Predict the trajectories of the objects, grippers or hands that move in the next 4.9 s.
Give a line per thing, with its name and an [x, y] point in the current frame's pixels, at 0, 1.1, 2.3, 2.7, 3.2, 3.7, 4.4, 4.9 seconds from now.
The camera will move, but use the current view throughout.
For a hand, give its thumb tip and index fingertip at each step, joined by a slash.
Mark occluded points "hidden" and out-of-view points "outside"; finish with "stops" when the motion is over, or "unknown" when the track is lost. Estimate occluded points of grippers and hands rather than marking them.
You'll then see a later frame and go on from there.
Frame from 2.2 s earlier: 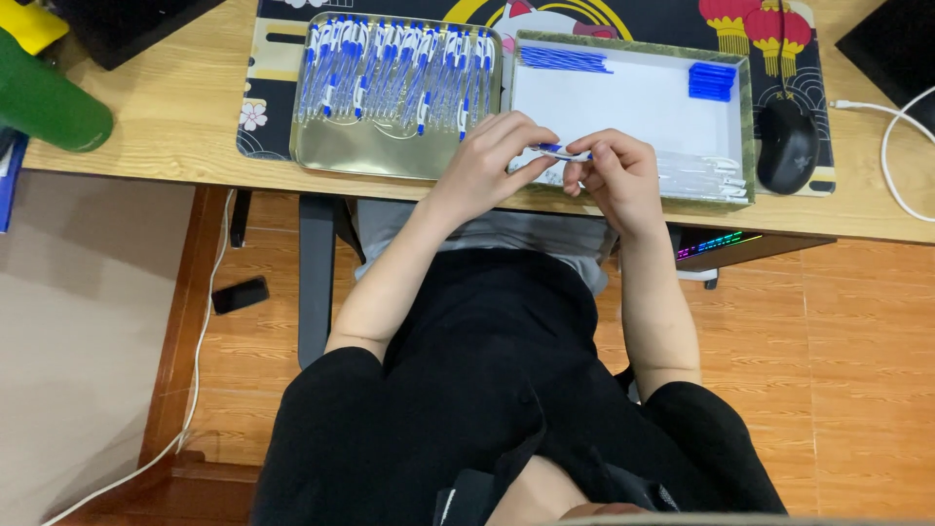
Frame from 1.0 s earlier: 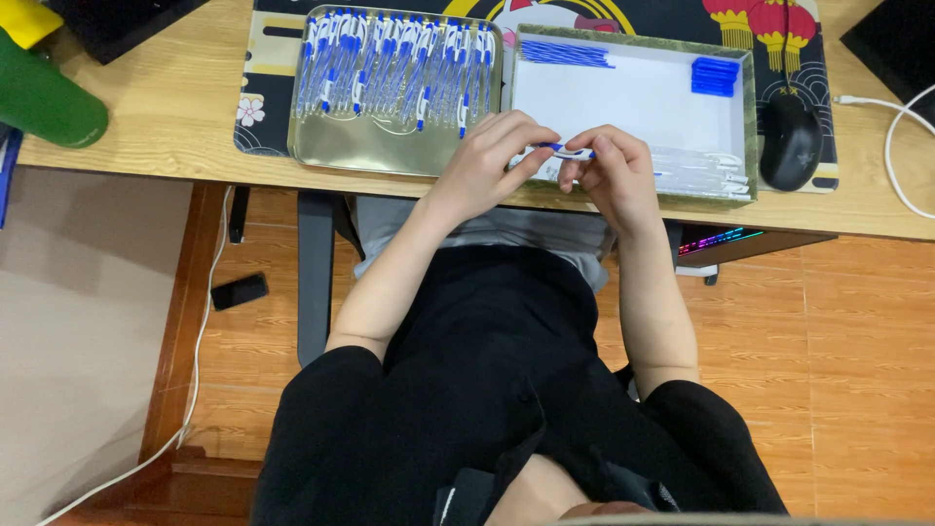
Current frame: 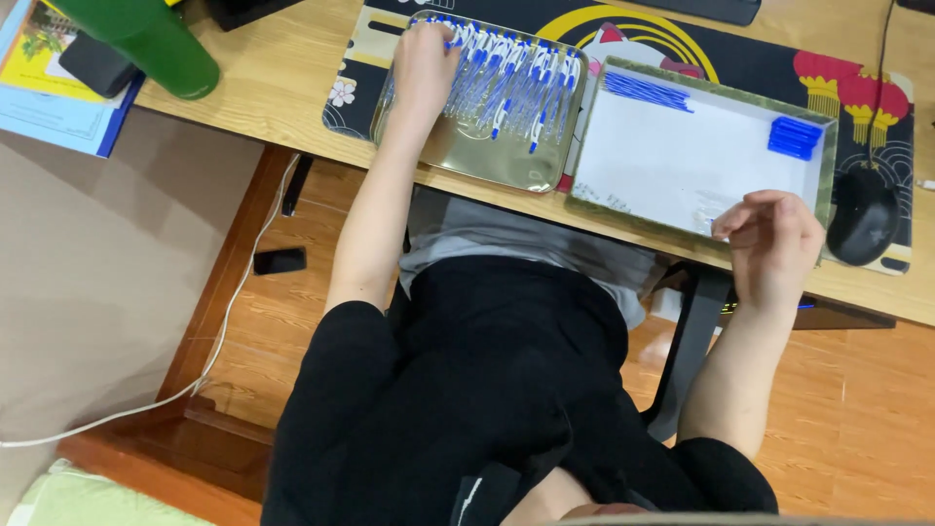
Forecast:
clear pen barrel with white clip: hidden [756, 207] [668, 161] [602, 118] [558, 70] [557, 74] [571, 106] [589, 109]
left hand: [457, 49]/[453, 37] [520, 68]/[523, 70] [650, 172]/[654, 152] [589, 132]/[587, 116] [550, 85]/[556, 67] [547, 96]/[558, 90] [573, 108]/[573, 98] [595, 122]/[580, 115]
right hand: [779, 199]/[746, 201] [750, 209]/[746, 210] [668, 168]/[674, 161] [623, 182]/[616, 173] [586, 190]/[582, 185] [596, 187]/[587, 186] [611, 182]/[617, 185] [604, 182]/[596, 178]

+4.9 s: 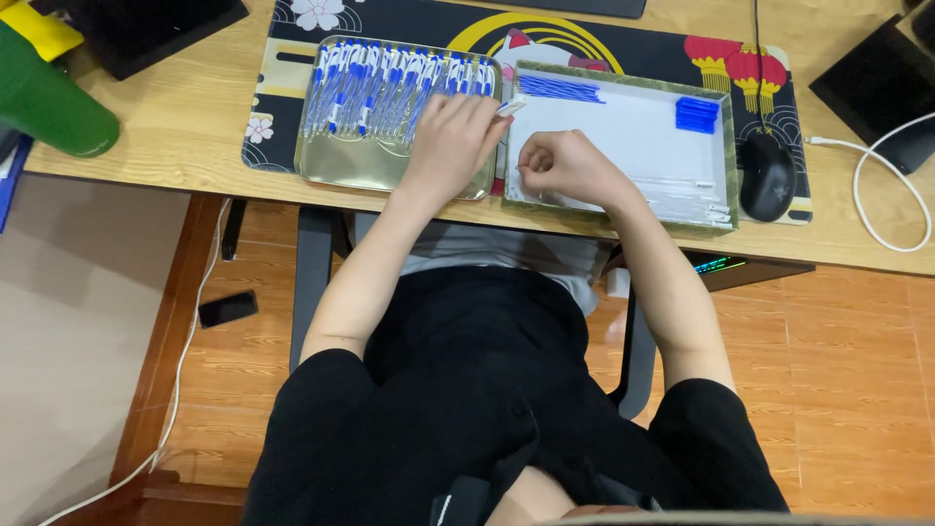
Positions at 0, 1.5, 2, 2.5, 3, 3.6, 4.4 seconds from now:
clear pen barrel with white clip: [503, 111] [519, 122] [518, 127] [513, 122] [511, 124] [501, 111] [497, 110]
small metal spring: [523, 168] [554, 114] hidden hidden hidden hidden hidden
left hand: [510, 122]/[495, 118] [512, 130]/[527, 115] [520, 135]/[535, 121] [512, 132]/[524, 115] [509, 135]/[522, 119] [509, 119]/[510, 109] [504, 115]/[509, 103]
right hand: [530, 178]/[522, 175] [563, 114]/[559, 110] [557, 123]/[549, 118] [573, 85]/[571, 75] [568, 84]/[568, 79] [588, 105]/[584, 101] [579, 102]/[580, 101]

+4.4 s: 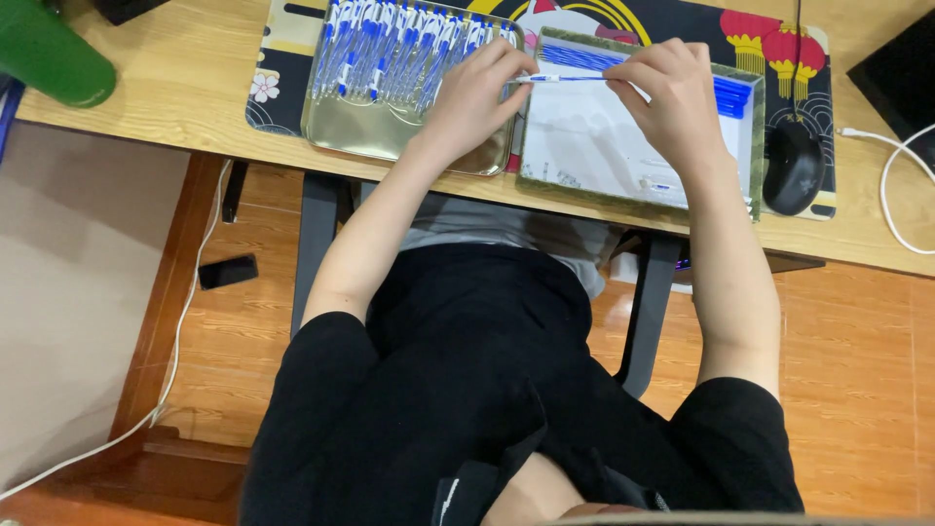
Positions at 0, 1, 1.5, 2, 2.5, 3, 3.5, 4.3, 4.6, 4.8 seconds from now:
clear pen barrel with white clip: [520, 80] [533, 90] [529, 89] [551, 94] [547, 95] [548, 97] [548, 101] [554, 127] stops
blue pen plunger: hidden hidden hidden [678, 92] [613, 85] [605, 92] [603, 98] [591, 127] stops
left hand: [528, 85]/[534, 73] [541, 96]/[547, 86] [539, 95]/[545, 84] [555, 104]/[562, 93] [556, 100]/[562, 90] [553, 101]/[559, 92] [555, 107]/[560, 94] [559, 131]/[571, 123] stops
right hand: [609, 76]/[610, 75] [713, 122]/[708, 124] [715, 113]/[714, 109] [686, 87]/[682, 75] [640, 84]/[641, 74] [626, 88]/[629, 90] [621, 99]/[624, 98] [595, 127]/[598, 124] [591, 134]/[589, 131] [594, 141]/[590, 128]

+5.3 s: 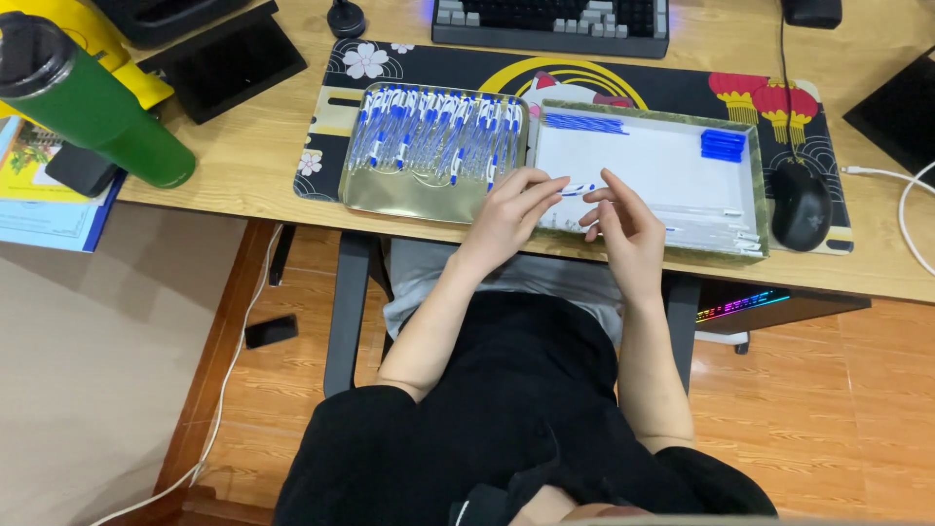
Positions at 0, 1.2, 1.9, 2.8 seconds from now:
clear pen barrel with white clip: [558, 193] [520, 164] [422, 107] hidden
blue pen plunger: [590, 187] [551, 146] [426, 88] hidden
left hand: [558, 196]/[568, 184] [517, 170]/[527, 154] [420, 112]/[423, 98] [508, 172]/[512, 162]
right hand: [603, 205]/[602, 174] [626, 205]/[631, 169] [613, 211]/[599, 196] [687, 485]/[698, 482]

